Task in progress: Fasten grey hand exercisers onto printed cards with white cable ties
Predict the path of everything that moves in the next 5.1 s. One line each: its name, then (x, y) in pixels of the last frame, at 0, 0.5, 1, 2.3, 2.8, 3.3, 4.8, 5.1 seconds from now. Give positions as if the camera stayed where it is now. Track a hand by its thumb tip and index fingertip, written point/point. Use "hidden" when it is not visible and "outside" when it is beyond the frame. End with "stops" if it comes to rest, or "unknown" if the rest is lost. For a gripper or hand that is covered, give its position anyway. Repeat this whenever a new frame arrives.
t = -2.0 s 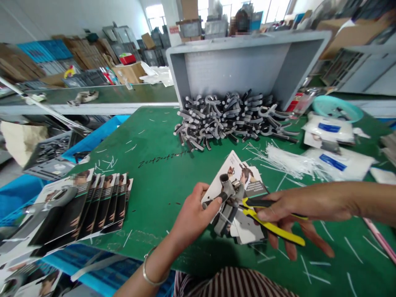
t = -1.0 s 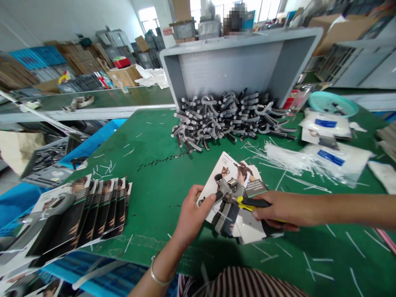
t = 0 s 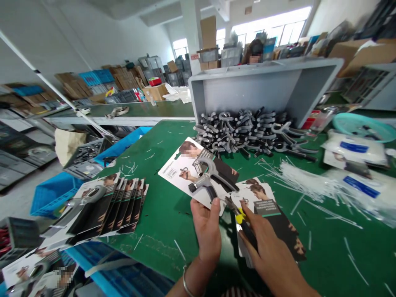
yellow and black cutting pliers: (243, 221) (239, 220) (239, 225) hidden hidden (310, 235) stops
printed card with grey hand exerciser attached: (201, 174) (206, 176) (213, 180) (201, 180) (158, 212) (156, 202) stops
stack of printed cards: (272, 219) (272, 219) (272, 219) hidden hidden (264, 231) (244, 222) (249, 228)
single printed card: hidden hidden hidden hidden hidden (261, 226) (243, 222) (248, 222)
left hand: (216, 199)/(206, 190) (219, 200)/(209, 192) (216, 203)/(207, 191) (186, 213)/(182, 189) (176, 226)/(172, 207) (237, 207)/(230, 194) (232, 202)/(223, 187) (257, 199)/(270, 192)
right hand: (243, 229)/(244, 204) (240, 227)/(237, 213) (236, 235)/(233, 233) unknown

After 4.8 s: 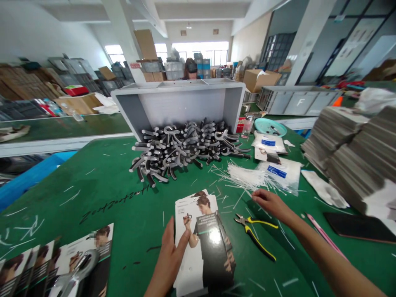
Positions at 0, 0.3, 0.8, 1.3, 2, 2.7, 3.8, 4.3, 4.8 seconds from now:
stack of printed cards: (203, 243) (202, 256) (209, 257) stops
single printed card: (204, 241) (204, 244) (206, 242) (206, 242) (194, 240) (182, 240) (179, 246) (179, 245) (172, 249)
white cable tie: hidden hidden (241, 182) (230, 185) (211, 192) (179, 224) (173, 231) hidden hidden
left hand: (186, 228)/(176, 212) (204, 220)/(215, 207) (225, 189)/(224, 189) (231, 199)/(228, 205) (167, 238)/(169, 234) (163, 247)/(165, 236) (167, 254)/(169, 247) (167, 254)/(169, 255) (144, 246)/(154, 236)
right hand: (254, 197)/(253, 198) (227, 225)/(225, 227) (250, 182)/(248, 182) (229, 193)/(227, 195) (207, 200)/(207, 203) (169, 231)/(169, 233) (171, 234)/(171, 234) (177, 237)/(168, 243) (168, 242)/(167, 248)

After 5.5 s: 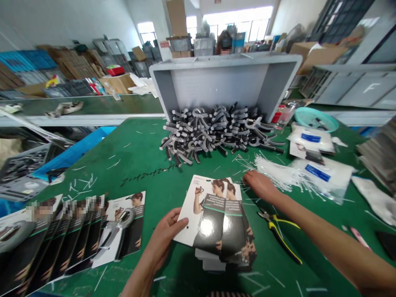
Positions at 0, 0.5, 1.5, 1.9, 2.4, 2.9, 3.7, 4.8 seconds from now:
single printed card: (203, 213) (212, 223) (211, 235) (211, 235) (212, 236) (212, 237) (220, 227) (220, 227)
white cable tie: hidden (241, 190) (195, 202) (194, 203) (187, 200) (181, 198) (191, 238) (191, 238)
left hand: (190, 216)/(191, 209) (188, 218)/(192, 209) (192, 216)/(189, 213) (185, 233)/(188, 232) (193, 219)/(191, 211) (181, 208)/(184, 201) (182, 237)/(183, 217) (191, 201)/(189, 181)
right hand: (246, 179)/(247, 183) (231, 177)/(226, 176) (193, 205)/(192, 208) (194, 204)/(193, 205) (199, 208)/(193, 211) (191, 214)/(192, 217) (199, 157)/(201, 155) (200, 191)/(199, 204)

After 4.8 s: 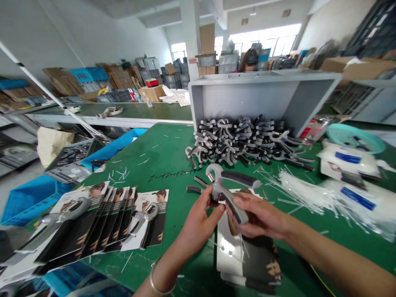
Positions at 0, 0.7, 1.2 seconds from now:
grey hand exerciser with black grips: (226, 186) (244, 232) (242, 233)
left hand: (222, 204)/(220, 186) (233, 227)/(234, 219) (241, 219)/(245, 219)
right hand: (235, 196)/(231, 208) (268, 244)/(263, 238) (246, 243)/(245, 246)

